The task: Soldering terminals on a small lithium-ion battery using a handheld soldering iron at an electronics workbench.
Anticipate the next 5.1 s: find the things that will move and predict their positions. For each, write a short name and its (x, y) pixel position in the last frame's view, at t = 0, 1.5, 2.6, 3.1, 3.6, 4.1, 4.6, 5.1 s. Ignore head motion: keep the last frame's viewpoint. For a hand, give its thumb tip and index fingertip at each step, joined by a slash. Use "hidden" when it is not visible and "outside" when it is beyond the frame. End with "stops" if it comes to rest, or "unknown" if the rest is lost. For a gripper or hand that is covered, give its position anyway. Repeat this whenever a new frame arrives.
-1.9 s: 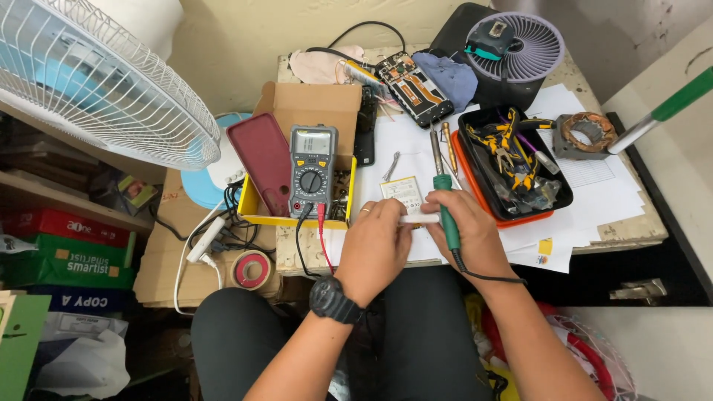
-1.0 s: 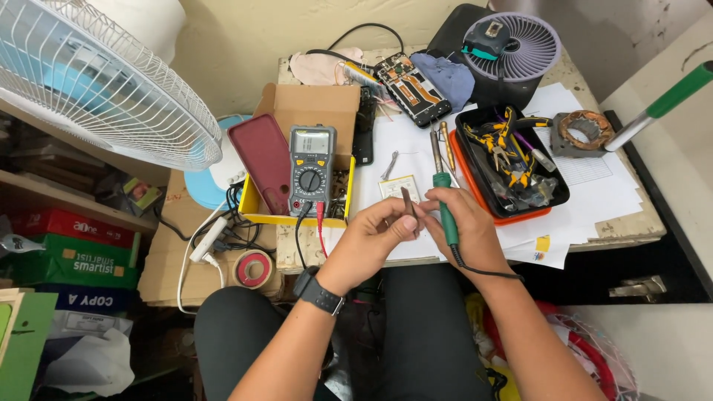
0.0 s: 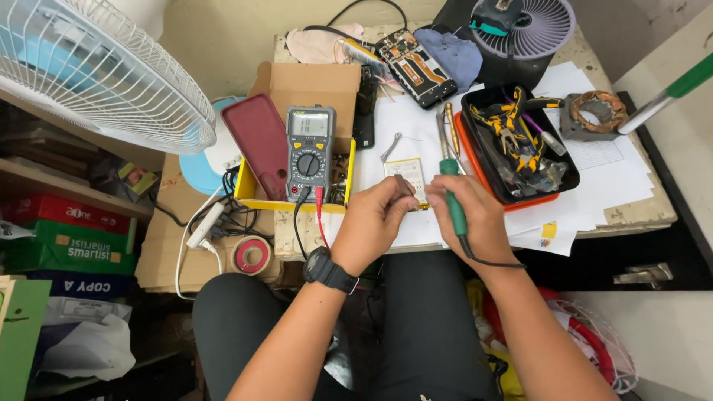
green-handled soldering iron: (449, 170) (479, 299) (463, 289) (454, 283) stops
left hand: (416, 198)/(412, 197) (412, 202)/(406, 208) stops
right hand: (431, 195)/(430, 183) (476, 310)/(493, 296) (459, 300)/(476, 287) (449, 296)/(466, 282) (450, 294)/(465, 280) stops

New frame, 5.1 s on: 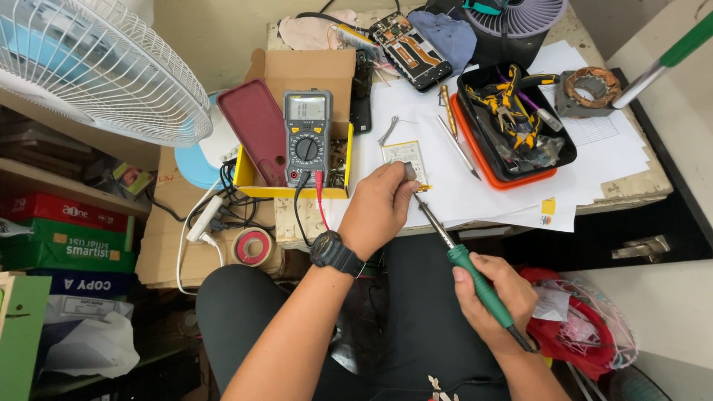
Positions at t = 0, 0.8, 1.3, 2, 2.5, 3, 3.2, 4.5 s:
green-handled soldering iron: (460, 258) (459, 259) (458, 259) (459, 258) (459, 258) (479, 269) (476, 268) (458, 260)
right hand: (459, 271)/(471, 261) (456, 272)/(470, 259) (456, 271)/(471, 260) (457, 272)/(471, 259) (457, 271)/(471, 258) (478, 279)/(493, 268) (477, 281)/(493, 264) (453, 274)/(470, 263)

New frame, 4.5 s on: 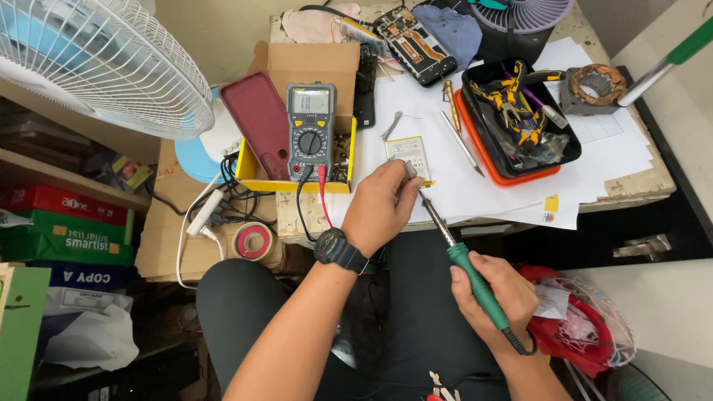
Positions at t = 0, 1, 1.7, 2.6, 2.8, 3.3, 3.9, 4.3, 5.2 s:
green-handled soldering iron: (460, 256) (472, 260) (475, 258) (476, 259) (476, 258) (476, 258) (481, 257) (478, 258) (469, 255)
right hand: (455, 271)/(473, 260) (469, 273)/(485, 261) (474, 269)/(488, 258) (475, 270)/(490, 259) (475, 271)/(490, 259) (476, 270)/(490, 257) (480, 270)/(495, 256) (479, 270)/(493, 257) (470, 266)/(482, 254)

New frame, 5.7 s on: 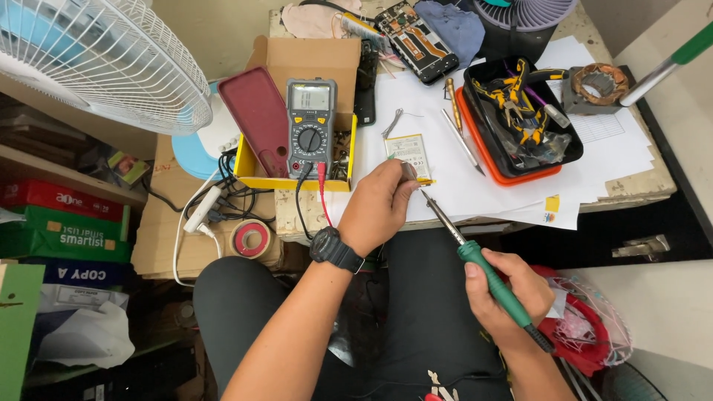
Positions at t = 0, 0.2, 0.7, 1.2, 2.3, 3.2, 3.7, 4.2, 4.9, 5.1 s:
green-handled soldering iron: (471, 254) (474, 254) (474, 254) (467, 257) (456, 257) stops
right hand: (472, 265)/(486, 254) (475, 264)/(488, 254) (475, 264)/(489, 253) (468, 267)/(479, 256) (451, 268)/(464, 258) (459, 262)/(470, 256) stops

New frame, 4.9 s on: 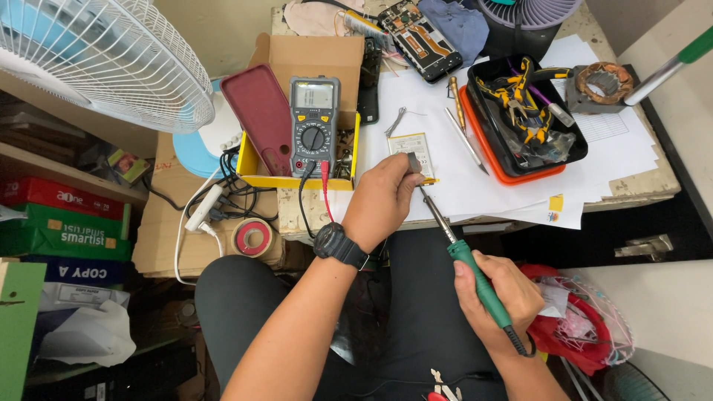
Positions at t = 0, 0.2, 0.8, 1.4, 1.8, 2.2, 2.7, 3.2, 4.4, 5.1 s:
right hand: (459, 264)/(473, 256) (459, 264)/(474, 256) (454, 263)/(469, 259) (454, 263)/(471, 260) (460, 263)/(473, 256) (473, 263)/(483, 256) (467, 263)/(478, 255) (464, 262)/(476, 254) (470, 264)/(481, 255) (472, 262)/(481, 250)

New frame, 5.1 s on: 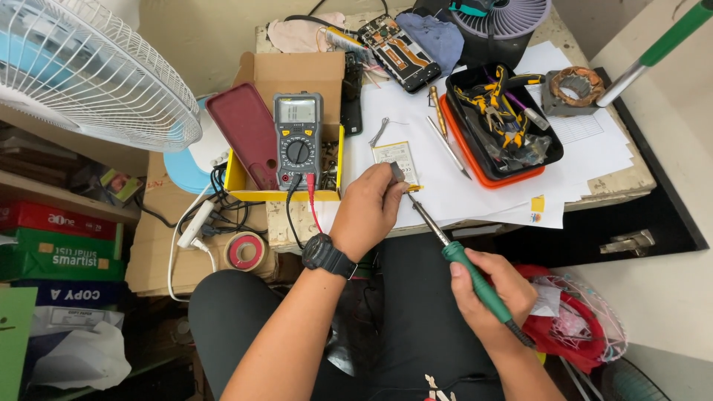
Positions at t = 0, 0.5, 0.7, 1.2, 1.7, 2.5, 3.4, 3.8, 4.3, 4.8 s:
green-handled soldering iron: (456, 255) (461, 252) (460, 252) (459, 255) (456, 255) (454, 256) (482, 240) (478, 239) stops
right hand: (458, 266)/(466, 254) (464, 261)/(471, 250) (465, 261)/(472, 250) (462, 264)/(469, 253) (454, 267)/(463, 251) (451, 270)/(460, 255) (496, 240)/(489, 234) (492, 238)/(485, 232) (489, 233)/(482, 230) (489, 234)/(483, 229)

